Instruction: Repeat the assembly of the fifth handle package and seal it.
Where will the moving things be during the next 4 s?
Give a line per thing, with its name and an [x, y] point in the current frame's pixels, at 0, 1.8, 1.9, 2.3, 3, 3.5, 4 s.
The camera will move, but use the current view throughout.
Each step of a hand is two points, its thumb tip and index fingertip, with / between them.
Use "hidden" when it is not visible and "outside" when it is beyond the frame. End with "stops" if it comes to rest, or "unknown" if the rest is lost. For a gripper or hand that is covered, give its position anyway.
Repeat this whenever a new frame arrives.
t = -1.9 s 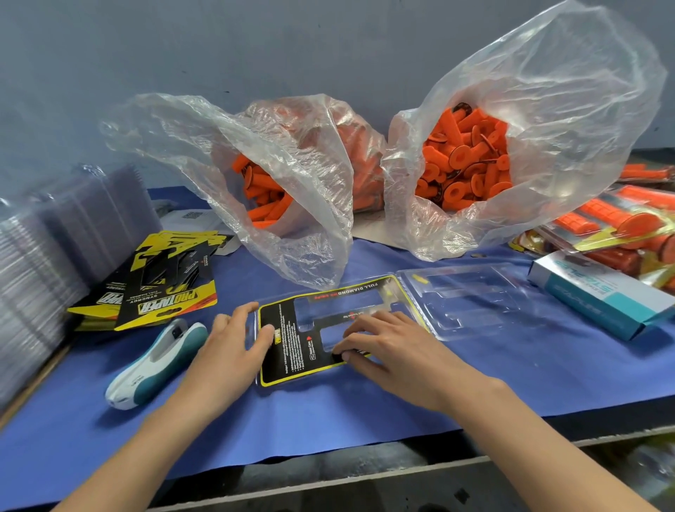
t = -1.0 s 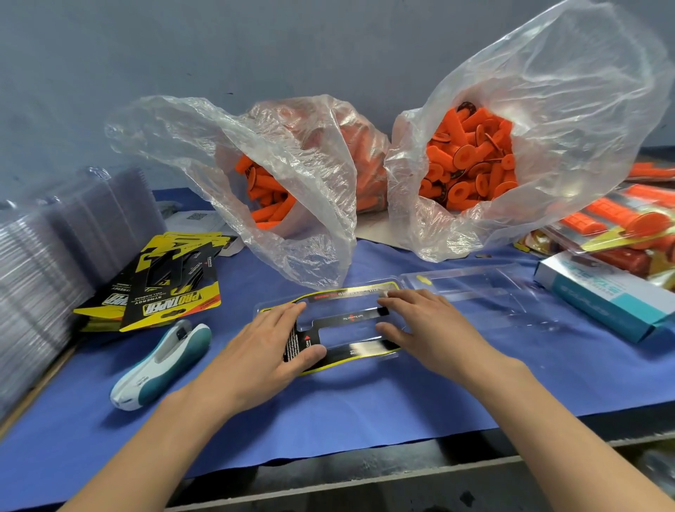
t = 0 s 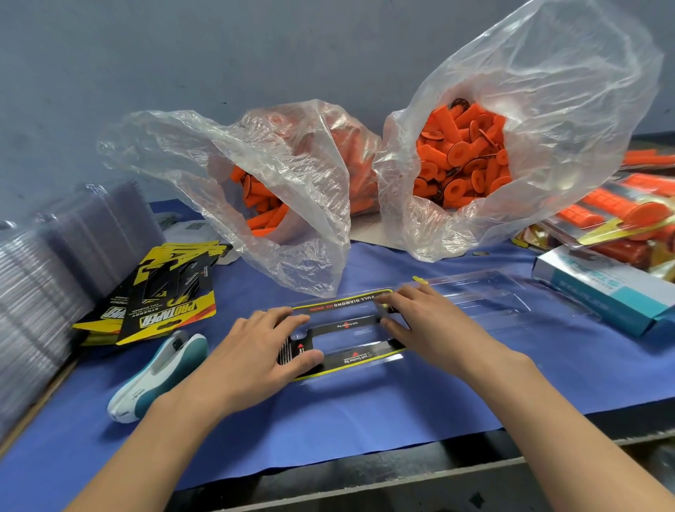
clear plastic clamshell: [438, 290] [429, 320] stops
orange handlebar grip: hidden hidden hidden hidden [255, 234] [352, 233] [343, 258]
left hand: [318, 353]/[311, 315] [281, 239]/[270, 230] [284, 237]/[271, 226] unknown
right hand: [383, 315]/[378, 302] [394, 241]/[386, 237] [394, 239]/[385, 234] [391, 237]/[381, 229] [331, 257]/[329, 240] [331, 241]/[331, 235] [364, 237]/[353, 244]

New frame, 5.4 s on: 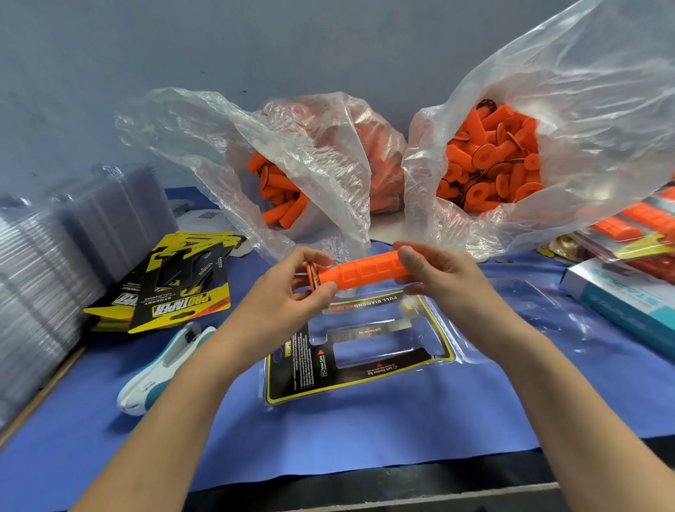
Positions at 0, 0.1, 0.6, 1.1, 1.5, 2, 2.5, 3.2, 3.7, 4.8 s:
clear plastic clamshell: [448, 327] [448, 327] [460, 297] [462, 297] [461, 296] [460, 296] [457, 295] [428, 324] [424, 328] [460, 321]
orange handlebar grip: [361, 271] [358, 281] [351, 310] [353, 291] [359, 309] [357, 317] stops
left hand: [336, 285]/[334, 266] [338, 300]/[339, 279] [331, 319]/[330, 302] [331, 300]/[330, 285] [339, 320]/[339, 306] [337, 323]/[336, 309] [331, 319]/[347, 308] [368, 391]/[386, 366] [324, 392]/[328, 380] [475, 197]/[481, 206]
right hand: [400, 250]/[389, 246] [395, 259]/[386, 250] [413, 308]/[395, 294] [413, 309]/[398, 301] [414, 311]/[398, 301] [422, 318]/[397, 299] [424, 318]/[397, 299] [399, 350]/[393, 299] [406, 349]/[396, 301] [449, 241]/[436, 248]

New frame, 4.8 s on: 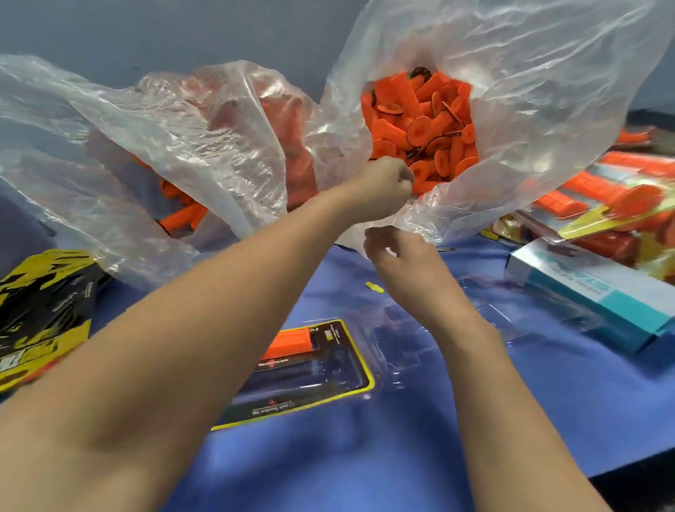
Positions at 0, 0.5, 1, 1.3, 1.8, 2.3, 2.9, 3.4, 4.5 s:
orange handlebar grip: [283, 344] [283, 344] [283, 344] [283, 344] [283, 344] [248, 353] [251, 353] [261, 349] [210, 372]
orange handlebar grip: hidden hidden [421, 174] [419, 121] [276, 222] [281, 300] [277, 300] [262, 300] [265, 274]
left hand: [401, 179]/[410, 189] [421, 176]/[416, 168] [419, 163]/[417, 159] [416, 116]/[408, 108] [218, 212]/[237, 211] [190, 354]/[199, 386] [193, 358]/[176, 411] [193, 348]/[190, 382] [242, 330]/[238, 262]
right hand: [371, 237]/[358, 246] [417, 204]/[417, 186] [421, 210]/[415, 199] [408, 187]/[409, 182] [262, 213]/[268, 198] [253, 317]/[252, 307] [262, 312]/[243, 301] [259, 311]/[240, 290] [287, 279]/[300, 218]

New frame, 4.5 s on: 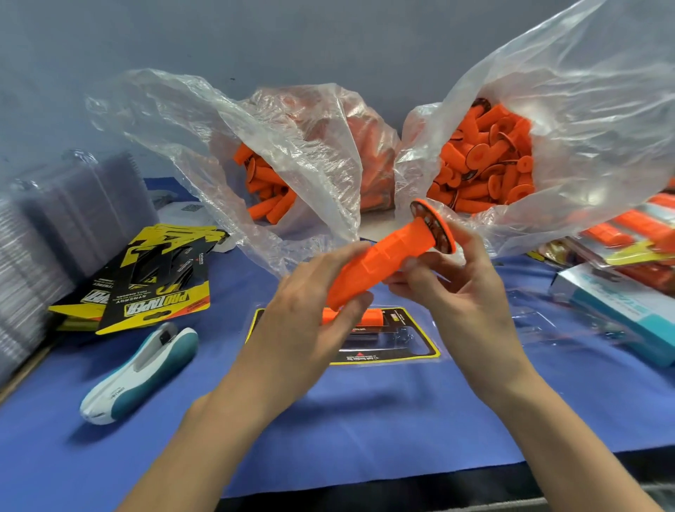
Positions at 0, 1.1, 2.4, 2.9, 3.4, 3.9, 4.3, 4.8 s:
clear plastic clamshell: [435, 329] [435, 329] [423, 326] [416, 333] [310, 328] [325, 342] [342, 347] [340, 298]
black and yellow insert card: [353, 336] [353, 336] [353, 336] [330, 338] [316, 342] [326, 341] [342, 346] [335, 286]
orange handlebar grip: [353, 318] [353, 318] [353, 318] [353, 318] [353, 318] [322, 323] [333, 330] [334, 332]
orange handlebar grip: [388, 257] [380, 352] [376, 353] [366, 357] [344, 361] [346, 357] [371, 346] [370, 316]
left hand: [368, 293]/[371, 245] [356, 358]/[363, 341] [357, 401]/[353, 363] [347, 408]/[345, 364] [180, 316]/[203, 319] [251, 348]/[241, 342] [271, 364]/[273, 371] [208, 264]/[255, 273]
right hand: [403, 262]/[417, 220] [429, 355]/[406, 325] [486, 351]/[473, 349] [446, 345]/[454, 338] [371, 385]/[369, 377] [376, 390]/[370, 388] [349, 386]/[330, 379] [359, 283]/[352, 283]

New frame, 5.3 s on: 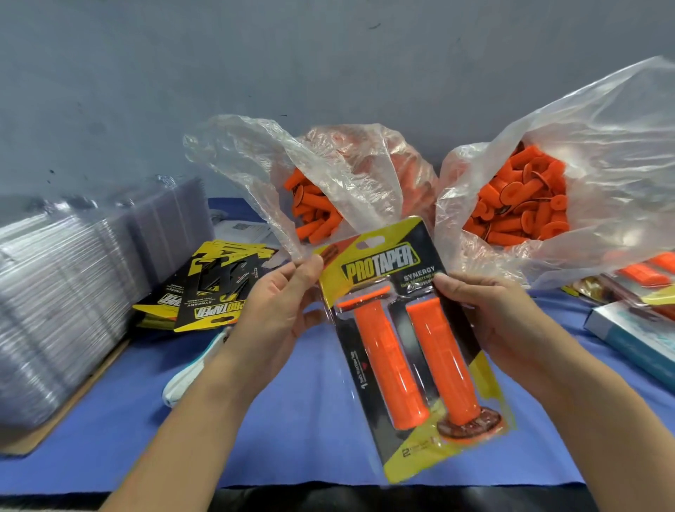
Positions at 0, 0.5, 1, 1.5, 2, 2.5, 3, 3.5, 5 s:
clear plastic clamshell: [406, 343] [395, 354] [414, 358] [412, 304] [417, 374] [400, 378] [402, 377] [409, 371] [423, 368]
black and yellow insert card: [406, 343] [395, 354] [414, 358] [406, 293] [417, 374] [400, 376] [402, 376] [409, 371] [423, 367]
orange handlebar grip: [387, 359] [367, 369] [393, 373] [415, 325] [417, 357] [396, 356] [397, 358] [395, 352] [407, 348]
orange handlebar grip: [446, 364] [429, 382] [453, 379] [436, 318] [464, 392] [428, 395] [429, 396] [431, 391] [443, 388]
teal and white stapler: [190, 375] [190, 375] [190, 375] [190, 375] [190, 375] [190, 375] [190, 375] [190, 375] [312, 371]
left hand: [324, 260]/[344, 260] [308, 259]/[339, 257] [321, 260]/[351, 271] [320, 266]/[330, 273] [328, 327]/[332, 326] [337, 329]/[339, 334] [335, 328]/[336, 334] [334, 320]/[336, 328] [323, 329]/[351, 347]
right hand: [435, 283]/[412, 281] [438, 288]/[405, 303] [447, 275]/[422, 296] [448, 285]/[431, 295] [393, 403]/[392, 408] [397, 319]/[388, 312] [375, 326]/[368, 332] [375, 318]/[373, 326] [404, 321]/[398, 333]

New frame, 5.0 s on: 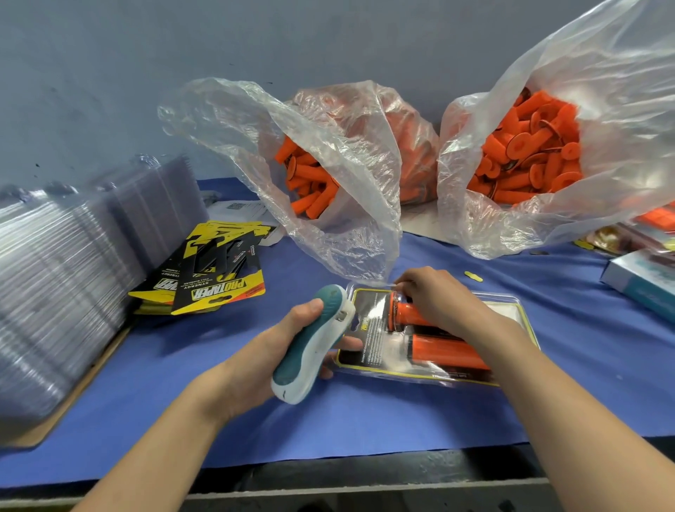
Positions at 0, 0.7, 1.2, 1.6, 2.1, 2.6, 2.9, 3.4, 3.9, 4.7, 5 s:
clear plastic clamshell: [432, 334] [445, 335] [440, 329] [443, 328] [437, 329] [434, 329] [443, 330] [442, 327] [442, 323] [480, 350] [465, 356]
black and yellow insert card: [432, 333] [445, 334] [440, 328] [443, 327] [437, 329] [435, 328] [443, 330] [442, 326] [442, 322] [480, 350] [465, 356]
orange handlebar grip: [415, 315] [440, 315] [444, 311] [446, 310] [441, 313] [439, 311] [443, 313] [441, 310] [442, 307] [454, 327] [447, 353]
orange handlebar grip: [454, 353] [493, 353] [481, 349] [491, 349] [491, 352] [486, 349] [486, 348] [483, 345] [486, 339] [494, 319] [456, 314]
teal and white stapler: [312, 343] [318, 363] [293, 368] [399, 416] [406, 402] [398, 404] [404, 416] [395, 416] [274, 381] [419, 335] [473, 380]
left hand: [322, 300]/[355, 317] [344, 312]/[365, 330] [297, 311]/[313, 344] [381, 346]/[389, 381] [380, 325]/[389, 361] [381, 330]/[392, 368] [389, 329]/[401, 373] [393, 334]/[404, 374] [304, 329]/[286, 371] [405, 289]/[416, 311] [438, 334]/[429, 351]
right hand: [409, 287]/[404, 300] [402, 388]/[402, 371] [408, 358]/[405, 363] [405, 353]/[408, 362] [395, 353]/[402, 365] [402, 360]/[396, 334] [399, 347]/[383, 320] [400, 343]/[388, 333] [401, 344]/[402, 354] [559, 362]/[521, 359] [492, 317]/[461, 301]

